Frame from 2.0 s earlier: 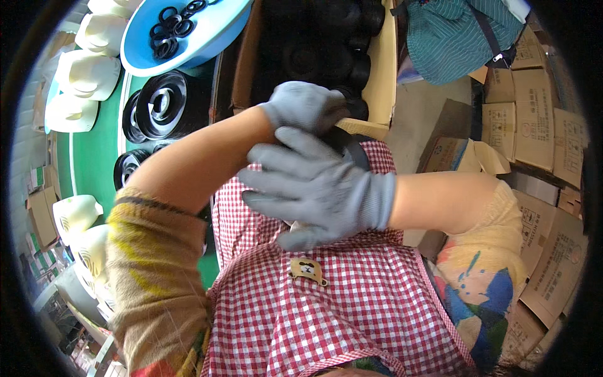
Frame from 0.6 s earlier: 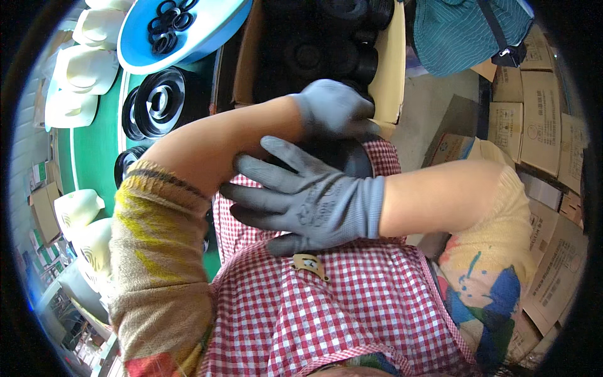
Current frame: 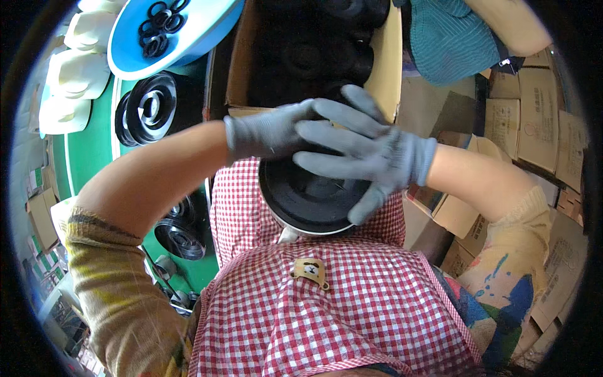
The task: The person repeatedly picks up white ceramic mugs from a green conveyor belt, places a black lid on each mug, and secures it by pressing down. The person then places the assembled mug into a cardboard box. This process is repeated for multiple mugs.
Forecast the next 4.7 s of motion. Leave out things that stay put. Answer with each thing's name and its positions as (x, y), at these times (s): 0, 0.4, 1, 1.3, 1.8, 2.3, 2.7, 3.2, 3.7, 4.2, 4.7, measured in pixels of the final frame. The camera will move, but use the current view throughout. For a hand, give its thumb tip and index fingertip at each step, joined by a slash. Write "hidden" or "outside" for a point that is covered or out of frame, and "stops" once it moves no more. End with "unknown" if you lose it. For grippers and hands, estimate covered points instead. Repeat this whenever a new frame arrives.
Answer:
white handled jug: (311, 226) (308, 222) (294, 220) (308, 226) (291, 206) (318, 196) (151, 195) (67, 152) (66, 141) stops
round black lid: (314, 187) (315, 184) (310, 178) (312, 184) (317, 169) (398, 203) (206, 208) hidden hidden hidden hidden
white handled jug: (64, 215) (64, 215) (64, 215) (64, 215) (64, 215) (64, 215) (64, 215) (64, 215) (64, 215) (36, 272) (213, 178)
left hand: (329, 143)/(336, 121) (329, 139)/(333, 122) (350, 133)/(342, 120) (328, 133)/(333, 118) (353, 120)/(348, 105) (241, 189)/(248, 201) (136, 278)/(133, 241) (72, 161)/(70, 165) (61, 164)/(55, 176) (48, 225)/(45, 224) (170, 260)/(153, 263)
right hand: (321, 215)/(292, 187) (327, 209)/(297, 183) (300, 245)/(261, 223) (344, 214)/(300, 179) (296, 215)/(265, 165) (419, 191)/(393, 128) (306, 159)/(291, 98) (332, 135)/(328, 119) (336, 145)/(331, 128) (339, 147)/(332, 129) (374, 188)/(355, 67)

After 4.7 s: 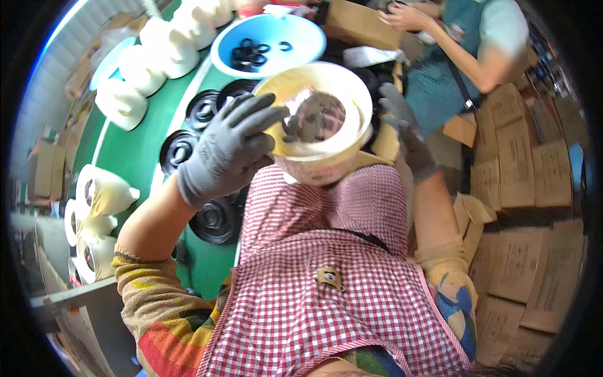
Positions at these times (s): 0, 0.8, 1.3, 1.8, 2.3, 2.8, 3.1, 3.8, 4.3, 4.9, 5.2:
white handled jug: (316, 124) (348, 190) (344, 180) (355, 169) (355, 169) (353, 184) (353, 184) (354, 191) (353, 197) (348, 199) (353, 194)
round black lid: (239, 94) (239, 94) (240, 104) (263, 94) (359, 144) (355, 162) (354, 163) (356, 164) (356, 165) (357, 161) (356, 171)
left hand: (267, 158)/(265, 143) (325, 157)/(342, 141) (220, 110)/(205, 115) (234, 79)/(234, 69) (331, 118)/(346, 129) (335, 150)/(344, 154) (335, 152)/(344, 156) (344, 166)/(352, 163) (340, 168)/(347, 163) (334, 178)/(341, 162) (339, 169)/(346, 165)
right hand: (399, 130)/(386, 94) (398, 173)/(401, 149) (364, 165)/(355, 147) (382, 119)/(373, 98) (397, 148)/(378, 136) (385, 164)/(371, 161) (382, 160)/(370, 164) (371, 154)/(359, 137) (360, 143)/(354, 98) (316, 165)/(310, 125) (351, 146)/(348, 119)

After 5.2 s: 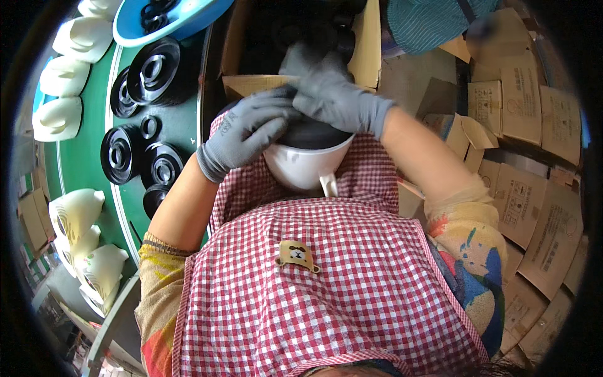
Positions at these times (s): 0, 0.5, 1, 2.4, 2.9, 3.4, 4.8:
white handled jug: (306, 165) (306, 166) (303, 159) (302, 159) (319, 98) (57, 110) (79, 74)
round black lid: (311, 123) (302, 134) (306, 128) (299, 117) (391, 85) hidden hidden
white handled jug: (75, 213) (75, 213) (75, 213) (75, 213) (75, 213) (75, 213) (40, 178)
left hand: (282, 128)/(294, 116) (301, 83)/(310, 75) (340, 90)/(332, 82) (315, 75)/(314, 60) (237, 145)/(247, 150) (62, 168)/(64, 148) (56, 210)/(44, 213)
right hand: (296, 90)/(287, 50) (313, 169)/(266, 125) (293, 190)/(249, 159) (288, 121)/(268, 65) (413, 75)/(380, 33) (272, 58)/(257, 35) (311, 93)/(299, 65)

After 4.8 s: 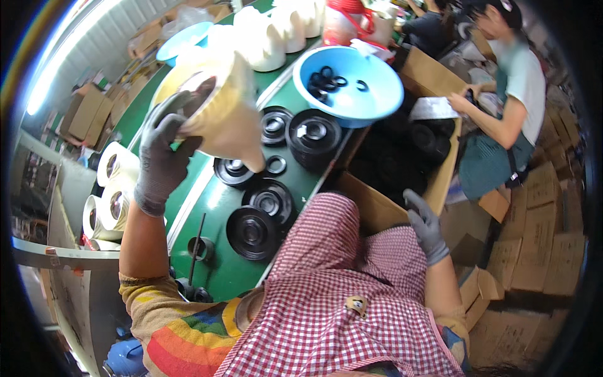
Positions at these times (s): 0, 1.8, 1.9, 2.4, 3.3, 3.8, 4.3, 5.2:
white handled jug: (215, 106) (392, 251) (399, 247) (405, 234) (405, 248) (397, 250) (398, 249) (402, 248)
round black lid: (314, 133) (314, 133) (314, 133) (328, 139) (423, 225) (416, 228) (416, 226) (419, 223)
left hand: (198, 141)/(191, 127) (387, 214)/(394, 208) (374, 180)/(374, 171) (312, 158)/(319, 147) (404, 197)/(410, 209) (404, 212)/(407, 218) (405, 208)/(409, 214) (402, 198)/(407, 206)
right hand: (410, 214)/(409, 194) (418, 232)/(416, 212) (421, 233)/(418, 213) (437, 214)/(437, 193) (443, 246)/(429, 227) (430, 236)/(419, 236) (425, 232)/(422, 234) (438, 229)/(425, 221)

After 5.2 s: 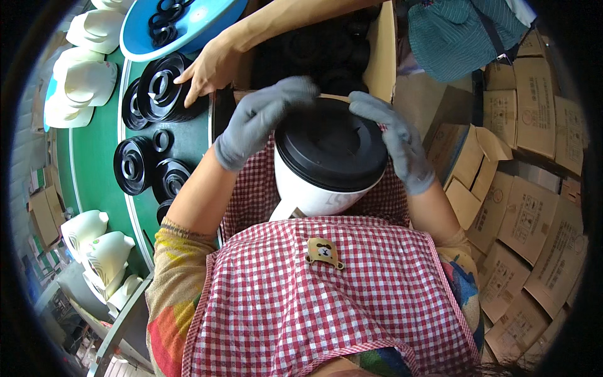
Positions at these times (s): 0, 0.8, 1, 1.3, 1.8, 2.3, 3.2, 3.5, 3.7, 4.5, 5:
white handled jug: (322, 187) (316, 192) (325, 195) (328, 199) (324, 189) (318, 186) (319, 193) (314, 192) (301, 194) (314, 197) (306, 197)
round black lid: (331, 143) (324, 146) (334, 148) (340, 148) (332, 142) (327, 143) (328, 146) (321, 146) (316, 150) (322, 155) (316, 155)
left hand: (288, 109)/(312, 110) (287, 102)/(312, 107) (287, 125)/(304, 115) (320, 171)/(329, 148) (321, 147)/(314, 77) (308, 101)/(302, 64) (340, 105)/(348, 95) (357, 110)/(361, 101) (354, 94)/(349, 91) (347, 106)/(350, 101) (346, 117)/(345, 112)
right hand: (378, 134)/(353, 123) (357, 162)/(338, 139) (363, 143)/(343, 125) (367, 122)/(335, 103) (359, 160)/(343, 116) (345, 228)/(319, 133) (357, 170)/(318, 125) (343, 199)/(301, 144) (300, 207)/(268, 163) (347, 183)/(303, 142) (326, 204)/(281, 172)

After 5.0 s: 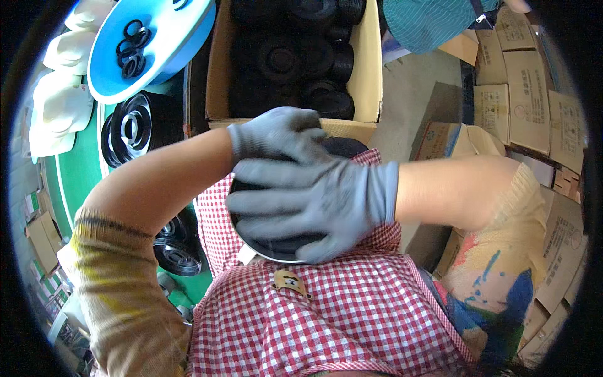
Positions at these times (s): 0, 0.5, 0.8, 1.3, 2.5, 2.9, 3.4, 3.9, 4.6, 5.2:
white handled jug: (283, 250) (289, 249) (287, 250) (284, 251) (122, 228) (57, 186) (57, 174) stops
round black lid: (287, 209) (290, 208) (321, 197) (288, 212) hidden hidden hidden hidden hidden hidden
white handled jug: hidden hidden hidden hidden (74, 259) (74, 259) (74, 259) (69, 254) (214, 274) (293, 228)
left hand: (321, 152)/(321, 143) (316, 147)/(320, 137) (369, 171)/(359, 157) (318, 145)/(318, 136) (128, 300)/(117, 266) (64, 191)/(62, 197) (58, 189)/(54, 197) (63, 250)/(60, 246) (183, 283)/(169, 288) (247, 205)/(250, 154)
right hand: (302, 257)/(254, 234) (330, 250)/(270, 231) (263, 282)/(225, 253) (303, 260)/(256, 236) (315, 173)/(297, 115) (320, 156)/(312, 139) (316, 162)/(308, 145) (317, 167)/(308, 149) (310, 273)/(257, 139) (328, 260)/(349, 229)

